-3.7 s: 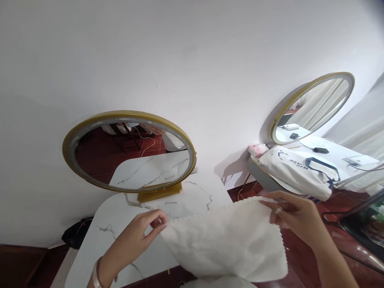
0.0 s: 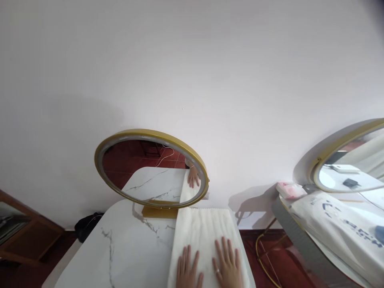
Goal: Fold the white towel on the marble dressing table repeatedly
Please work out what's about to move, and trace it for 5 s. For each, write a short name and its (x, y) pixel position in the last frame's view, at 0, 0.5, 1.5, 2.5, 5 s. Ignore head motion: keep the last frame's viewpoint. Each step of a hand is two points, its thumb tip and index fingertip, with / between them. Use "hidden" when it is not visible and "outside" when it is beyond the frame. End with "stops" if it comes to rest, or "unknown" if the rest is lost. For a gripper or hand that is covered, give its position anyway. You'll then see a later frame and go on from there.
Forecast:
white towel with scalloped edges: (205, 248) (205, 250) (139, 266) (117, 267) (146, 227)
left hand: (195, 268)/(198, 252) (190, 236)/(192, 222) (136, 239)/(140, 225) (113, 266)/(118, 247) (129, 220)/(140, 211)
right hand: (214, 257)/(216, 241) (214, 262)/(216, 245) (156, 236)/(160, 221) (138, 237)/(139, 221) (156, 235)/(163, 220)

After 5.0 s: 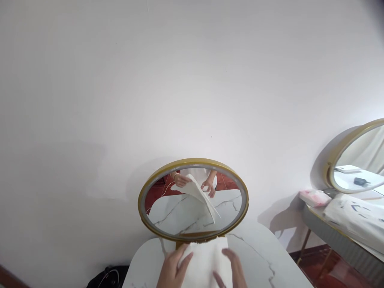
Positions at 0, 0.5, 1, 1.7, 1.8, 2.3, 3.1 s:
white towel with scalloped edges: (206, 262) (179, 240) (187, 243) (194, 209) (195, 199) (200, 184) (216, 193)
left hand: (191, 256)/(193, 244) (169, 201)/(175, 201) (170, 188)/(174, 191) (151, 164)/(149, 164) (151, 156)/(148, 155) (185, 169)/(182, 156) (222, 167)/(228, 166)
right hand: (215, 273)/(219, 251) (214, 230)/(210, 204) (226, 257)/(220, 234) (237, 191)/(232, 177) (236, 166)/(237, 153) (222, 161)/(214, 157) (235, 182)/(236, 171)

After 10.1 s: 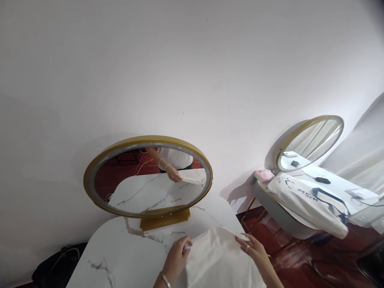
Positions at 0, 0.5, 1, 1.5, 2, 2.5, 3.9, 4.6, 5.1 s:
white towel with scalloped edges: (219, 262) (219, 252) (218, 255) (220, 257) (214, 234) (215, 247) (217, 230) (216, 255) (206, 260)
left hand: (188, 249)/(191, 248) (185, 224)/(189, 225) (186, 217)/(190, 217) (203, 231)/(197, 218) (202, 207)/(195, 206) (206, 225)/(207, 212) (215, 248)/(211, 230) (189, 219)/(193, 213) (193, 232)/(188, 217)
right hand: (240, 239)/(240, 234) (236, 221)/(234, 217) (229, 212)/(227, 210) (218, 228)/(219, 216) (208, 209)/(211, 199) (211, 223)/(212, 210) (227, 232)/(226, 218) (227, 254)/(227, 235) (210, 233)/(211, 216)

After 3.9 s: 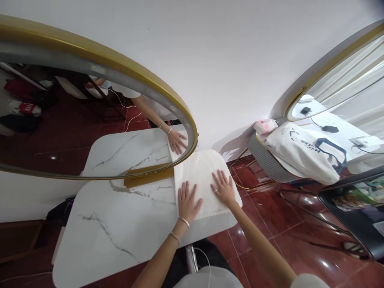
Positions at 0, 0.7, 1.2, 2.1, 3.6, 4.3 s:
white towel with scalloped edges: (203, 184) (199, 205) (190, 209) (172, 212) (113, 215) (109, 212)
left hand: (199, 198)/(197, 185) (173, 177)/(178, 172) (178, 187)/(173, 175) (177, 233)/(173, 211) (109, 193)/(105, 184) (101, 224)/(96, 211)
right hand: (213, 185)/(213, 173) (210, 202)/(211, 189) (196, 187)/(197, 174) (175, 193)/(172, 180) (114, 192)/(113, 181) (115, 190)/(114, 177)

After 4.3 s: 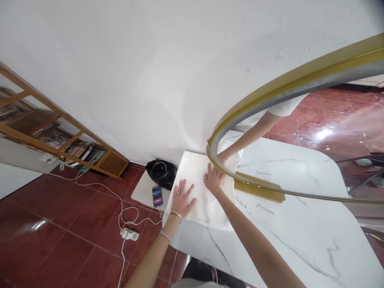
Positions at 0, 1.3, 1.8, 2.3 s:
white towel with scalloped edges: (201, 192) (213, 209) (233, 216) (301, 240)
left hand: (194, 198)/(194, 185) (197, 223)/(202, 215) unknown
right hand: (207, 174)/(209, 162) (207, 231)/(208, 218) unknown

